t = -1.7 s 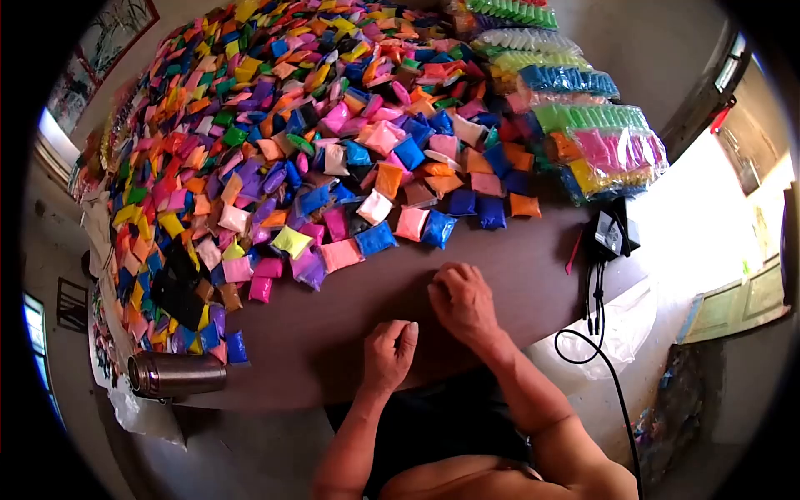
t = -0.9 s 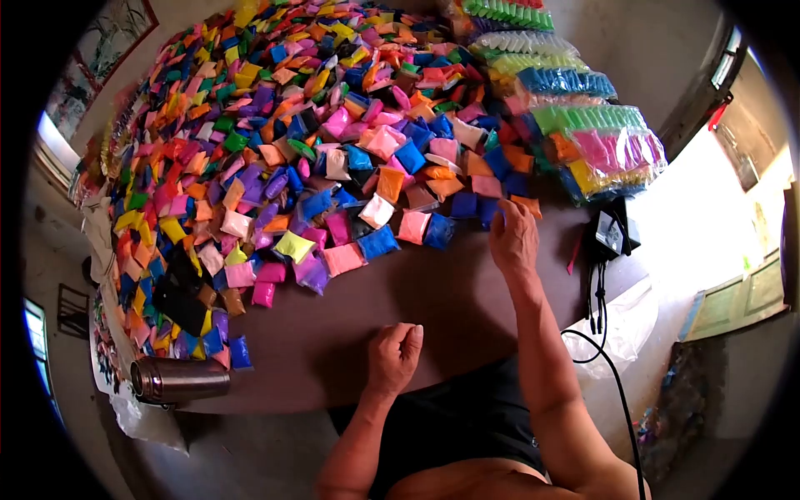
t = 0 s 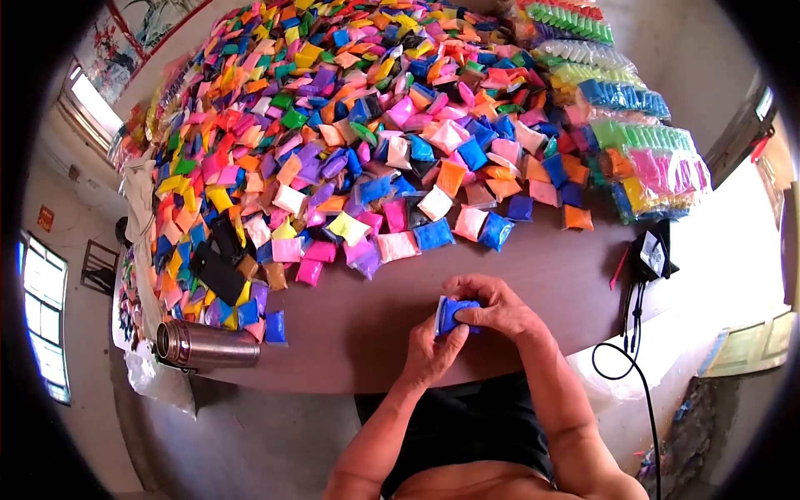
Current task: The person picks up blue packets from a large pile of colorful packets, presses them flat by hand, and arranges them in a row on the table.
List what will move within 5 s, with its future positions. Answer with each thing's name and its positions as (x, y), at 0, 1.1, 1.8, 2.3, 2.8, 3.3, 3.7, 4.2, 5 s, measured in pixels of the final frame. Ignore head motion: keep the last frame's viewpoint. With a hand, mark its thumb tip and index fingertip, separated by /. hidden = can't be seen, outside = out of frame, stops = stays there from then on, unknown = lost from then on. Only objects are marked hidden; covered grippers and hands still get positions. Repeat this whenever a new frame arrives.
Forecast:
dark blue packet: (458, 315) (457, 306) (472, 316) (470, 308) stops
right hand: (457, 315)/(447, 294) (460, 308)/(461, 307) (469, 313)/(468, 316) (462, 315)/(461, 310) (458, 309)/(458, 309) (460, 307)/(464, 307) (462, 302)/(468, 313) (463, 307)/(464, 317) (463, 307)/(463, 310)

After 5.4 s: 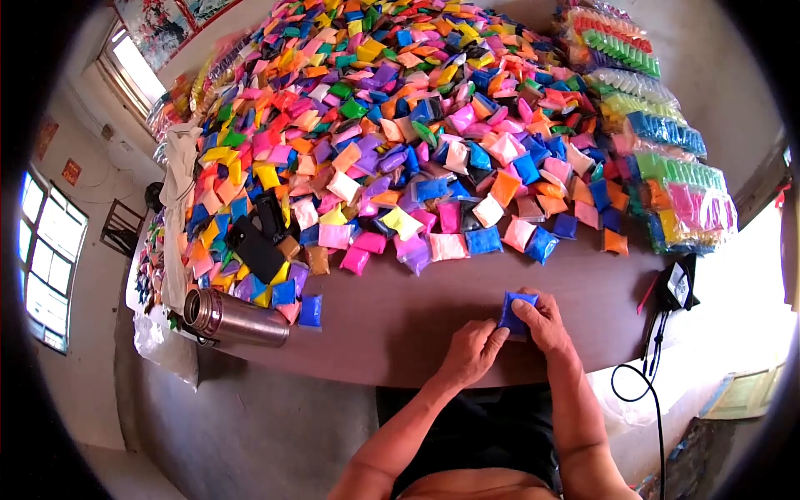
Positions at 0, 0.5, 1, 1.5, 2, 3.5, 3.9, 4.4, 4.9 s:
dark blue packet: (518, 312) (516, 315) (516, 313) (517, 308) (513, 308) (512, 307) (518, 301) (417, 300) (356, 306)
left hand: (506, 330)/(497, 334) (507, 330)/(495, 338) (505, 330)/(498, 333) (503, 328)/(496, 331) (502, 326)/(494, 338) (501, 326)/(494, 335) (502, 326)/(494, 333) (501, 335)/(501, 327) (498, 334)/(498, 304)
right hand: (516, 302)/(510, 310) (525, 291)/(521, 313) (514, 304)/(511, 315) (504, 318)/(506, 315) (513, 304)/(505, 307) (509, 313)/(502, 307) (523, 292)/(514, 292) (415, 296)/(422, 286) (356, 300)/(366, 285)

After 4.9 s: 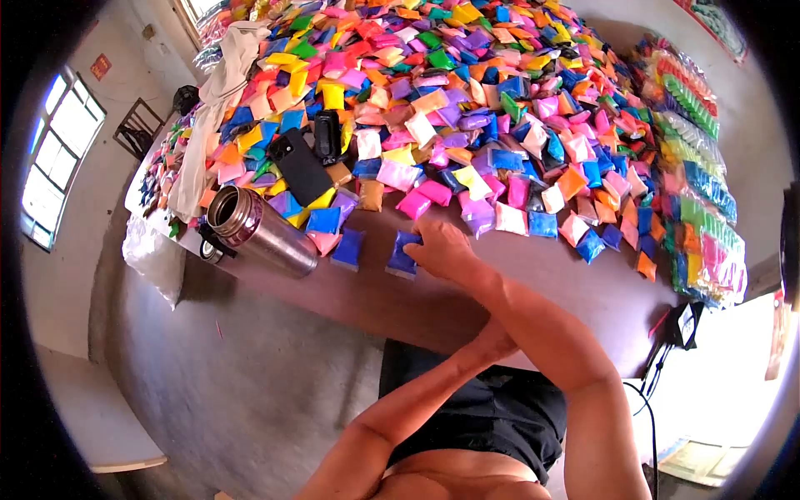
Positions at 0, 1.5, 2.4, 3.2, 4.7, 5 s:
dark blue packet: (405, 254) (380, 252) stops
dark blue packet: (646, 246) (646, 246) (663, 258) (612, 275) (554, 305) (556, 308)
left hand: (549, 316)/(553, 288) (550, 326)/(553, 309) (554, 321)/(543, 320) stops
right hand: (408, 247)/(420, 235) (388, 206)/(390, 203) (662, 259)/(663, 258) (626, 274)/(622, 259) (561, 297)/(550, 301) (571, 298)/(562, 317)

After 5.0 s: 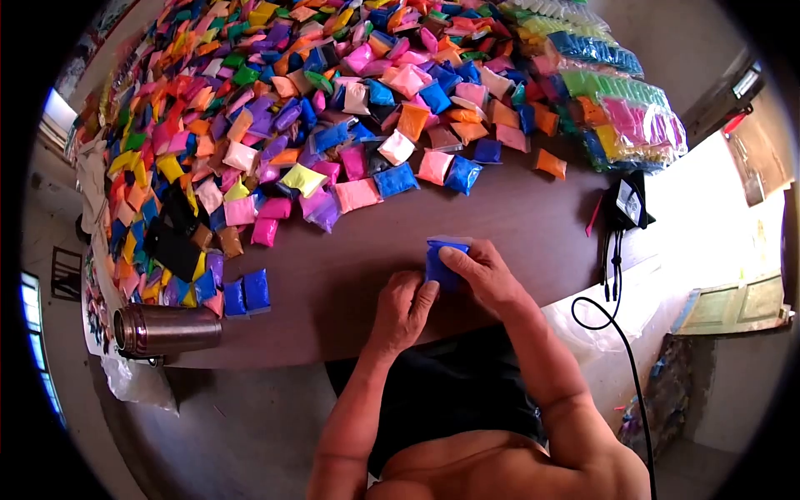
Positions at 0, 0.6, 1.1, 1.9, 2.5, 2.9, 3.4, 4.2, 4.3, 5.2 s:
dark blue packet: (446, 262) (450, 266) (445, 235) (430, 253) (436, 264) (439, 265) (322, 259) (275, 281) (277, 280) (283, 281)
left hand: (436, 283)/(430, 290) (436, 283)/(426, 291) (437, 284)/(428, 291) (422, 289)/(429, 287) (431, 284)/(427, 290) (435, 285)/(430, 289) (433, 290)/(431, 290) (418, 284)/(419, 281) (425, 287)/(423, 284) (433, 281)/(427, 290)
right hand: (444, 250)/(448, 273) (442, 269)/(447, 284) (444, 231)/(441, 239) (445, 265)/(439, 243) (428, 255)/(422, 252) (437, 261)/(435, 263) (323, 257)/(332, 251) (273, 280)/(275, 259) (278, 285)/(276, 267) (487, 150)/(495, 149)

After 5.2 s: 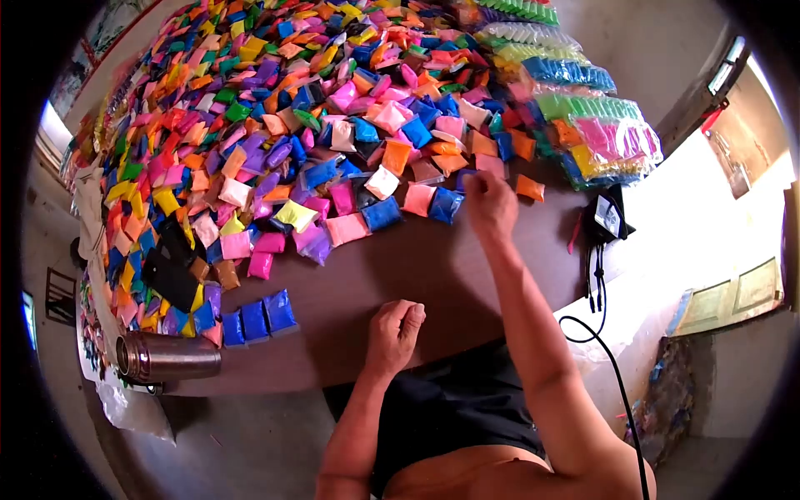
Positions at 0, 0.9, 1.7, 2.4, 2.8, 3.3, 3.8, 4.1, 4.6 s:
dark blue packet: (465, 181) (426, 287) (425, 285) (424, 291) (430, 296) (431, 298) (414, 296) (433, 289) (423, 283)
left hand: (421, 306)/(417, 315) (424, 312)/(416, 313) (415, 307)/(416, 310) (412, 307)/(416, 314) (417, 311)/(421, 317) (408, 313)/(418, 309) (405, 311)/(413, 314) (430, 316)/(420, 315) (425, 315)/(418, 314)
right hand: (466, 181)/(475, 179) (423, 293)/(420, 285) (421, 287)/(417, 293) (444, 287)/(420, 291) (422, 320)/(421, 293) (437, 301)/(419, 287) (417, 309)/(415, 274) (426, 296)/(426, 276) (416, 284)/(418, 276)

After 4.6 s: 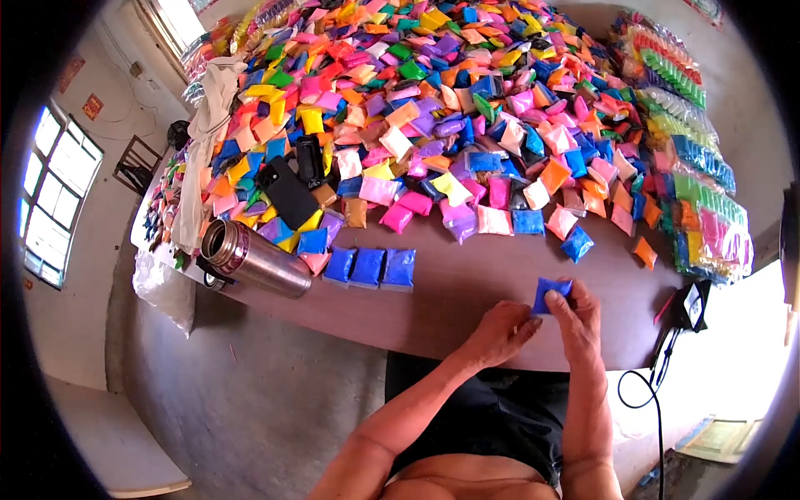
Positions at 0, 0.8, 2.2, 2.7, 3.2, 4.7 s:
dark blue packet: (551, 296) (433, 269) stops
dark blue packet: hidden hidden (472, 123) (458, 103) (560, 259) (557, 276)
left hand: (539, 325)/(528, 322) (539, 335)/(549, 315) (543, 331)/(540, 323) (538, 319)/(535, 314) (544, 269)/(539, 295) (547, 280)/(538, 295)
right hand: (551, 294)/(551, 288) (432, 270)/(442, 255) (482, 117)/(480, 111) (471, 93)/(473, 91) (570, 239)/(567, 240) (563, 275)/(556, 275)

